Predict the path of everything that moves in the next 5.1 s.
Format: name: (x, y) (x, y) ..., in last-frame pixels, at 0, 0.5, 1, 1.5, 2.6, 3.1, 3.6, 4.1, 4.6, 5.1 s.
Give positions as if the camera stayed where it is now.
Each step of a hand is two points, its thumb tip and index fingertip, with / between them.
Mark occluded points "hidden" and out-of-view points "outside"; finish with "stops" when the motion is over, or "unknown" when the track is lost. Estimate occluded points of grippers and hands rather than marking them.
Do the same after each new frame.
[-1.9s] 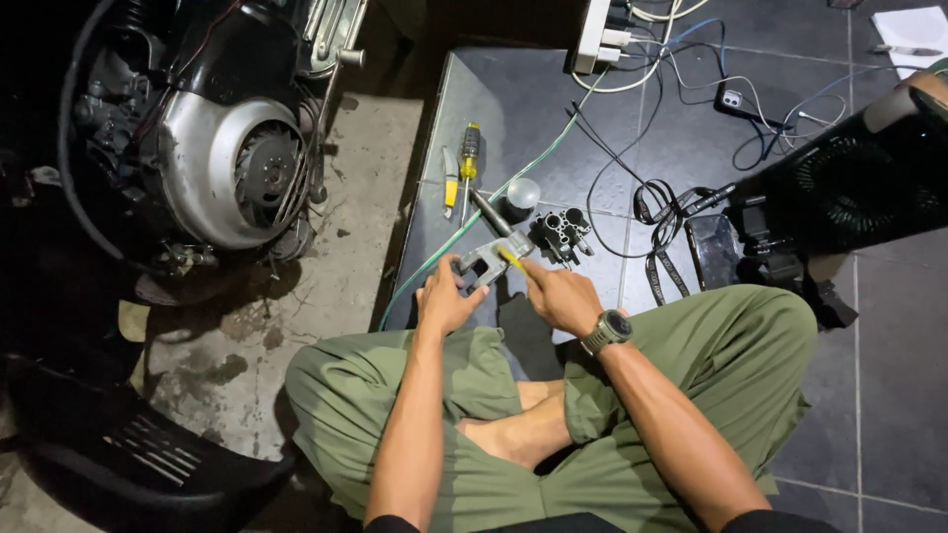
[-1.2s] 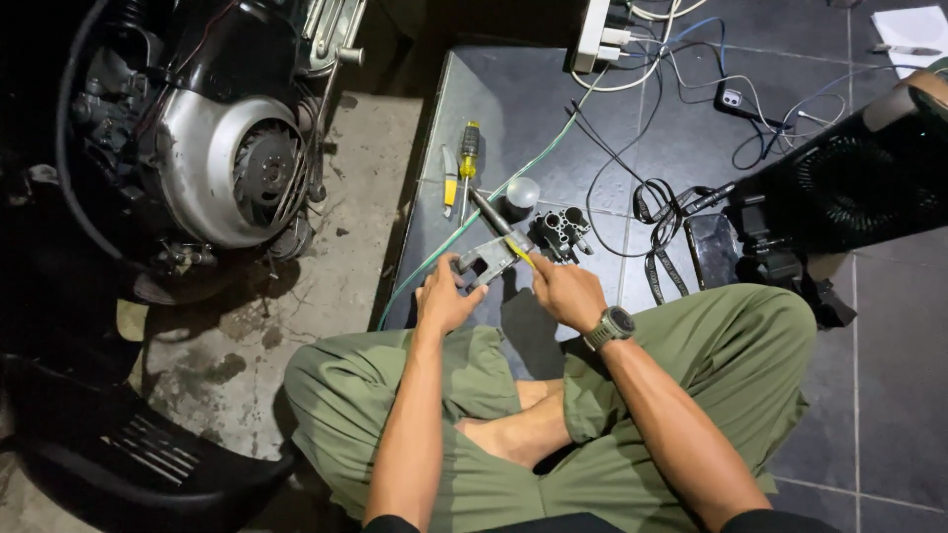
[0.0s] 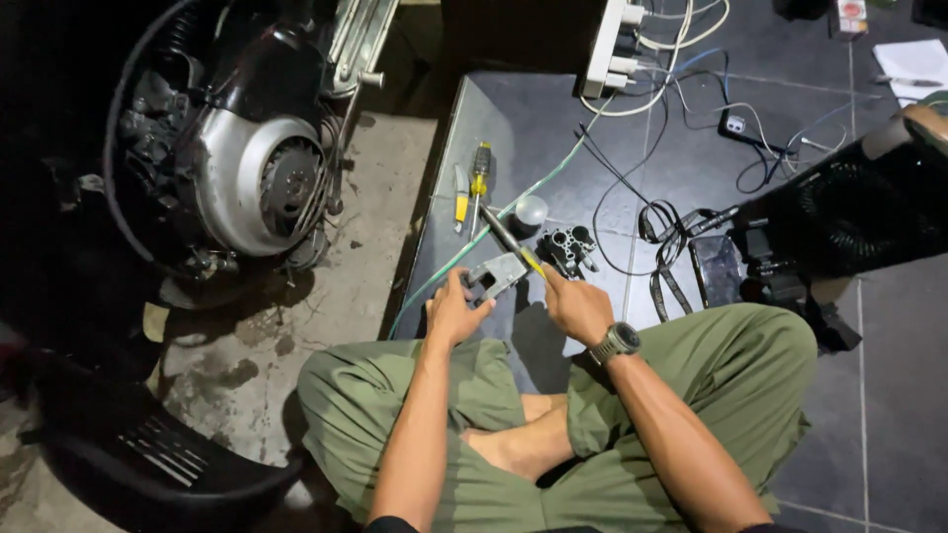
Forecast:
yellow toothbrush: (538, 268) (532, 270) (517, 279) (532, 270) (523, 279) (534, 274) (519, 284) (530, 270) (523, 279) (531, 279)
right hand: (550, 290)/(546, 273) (547, 292)/(540, 276) (535, 302)/(525, 285) (548, 294)/(541, 277) (540, 301)/(534, 287) (544, 295)/(543, 282) (534, 302)/(531, 292) (548, 293)/(537, 276) (540, 302)/(524, 281) (546, 300)/(540, 288)

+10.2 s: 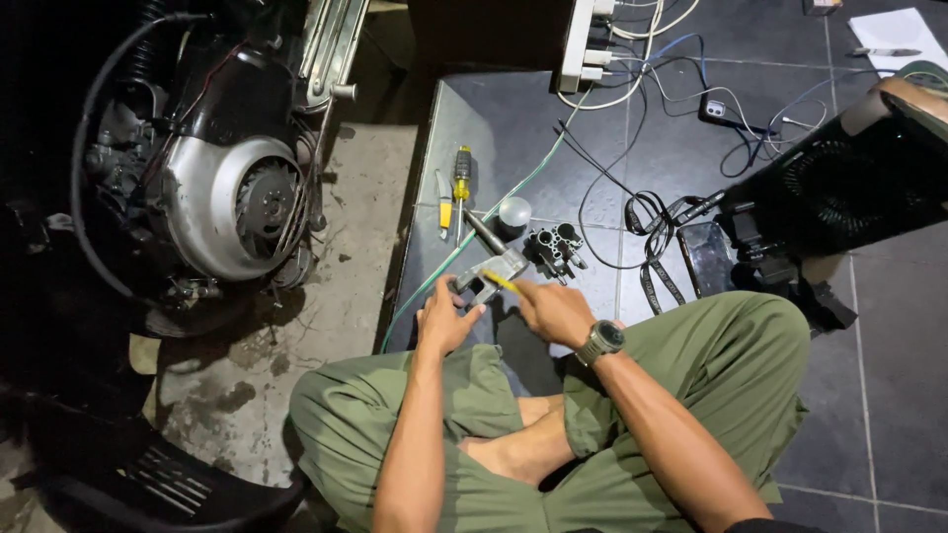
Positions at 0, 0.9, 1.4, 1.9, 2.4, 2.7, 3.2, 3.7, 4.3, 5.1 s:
yellow toothbrush: (505, 284) (512, 280) (525, 267) (503, 286) (528, 266) (525, 265) (507, 281) (527, 264) (504, 279) (520, 270)
right hand: (526, 301)/(519, 288) (538, 300)/(526, 288) (544, 288)/(536, 274) (522, 300)/(516, 290) (544, 282)/(539, 269) (543, 282)/(535, 268) (529, 297)/(519, 285) (544, 284)/(535, 268) (528, 296)/(519, 282) (541, 290)/(533, 276)

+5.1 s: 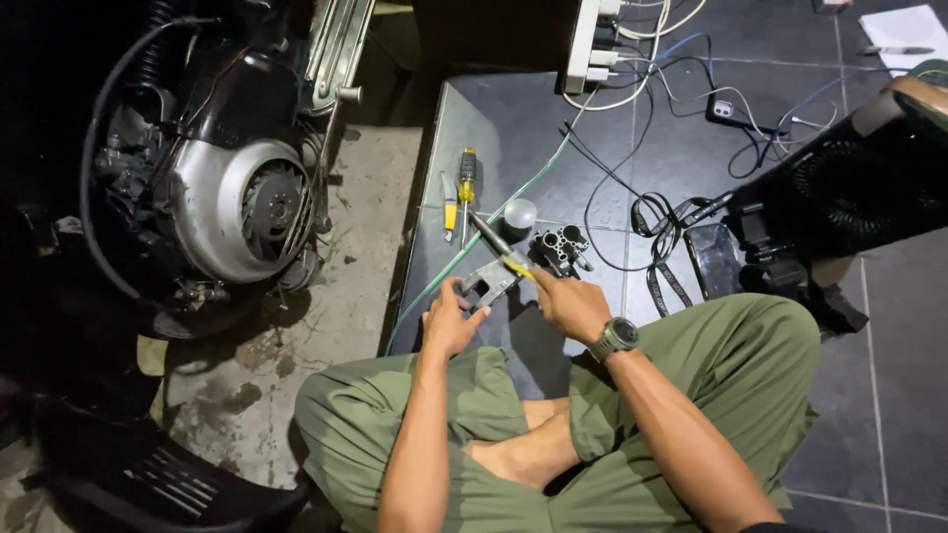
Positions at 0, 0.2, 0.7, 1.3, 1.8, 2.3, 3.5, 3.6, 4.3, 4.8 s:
yellow toothbrush: (523, 271) (505, 291) (525, 272) (510, 288) (525, 277) (525, 280) (524, 273) (520, 282) (522, 277) (524, 273)
right hand: (544, 291)/(536, 277) (527, 311)/(519, 298) (548, 293)/(539, 278) (536, 305)/(527, 294) (547, 296)/(541, 285) (548, 299)/(543, 285) (545, 291)/(543, 285) (544, 300)/(536, 289) (542, 293)/(538, 284) (543, 291)/(538, 281)

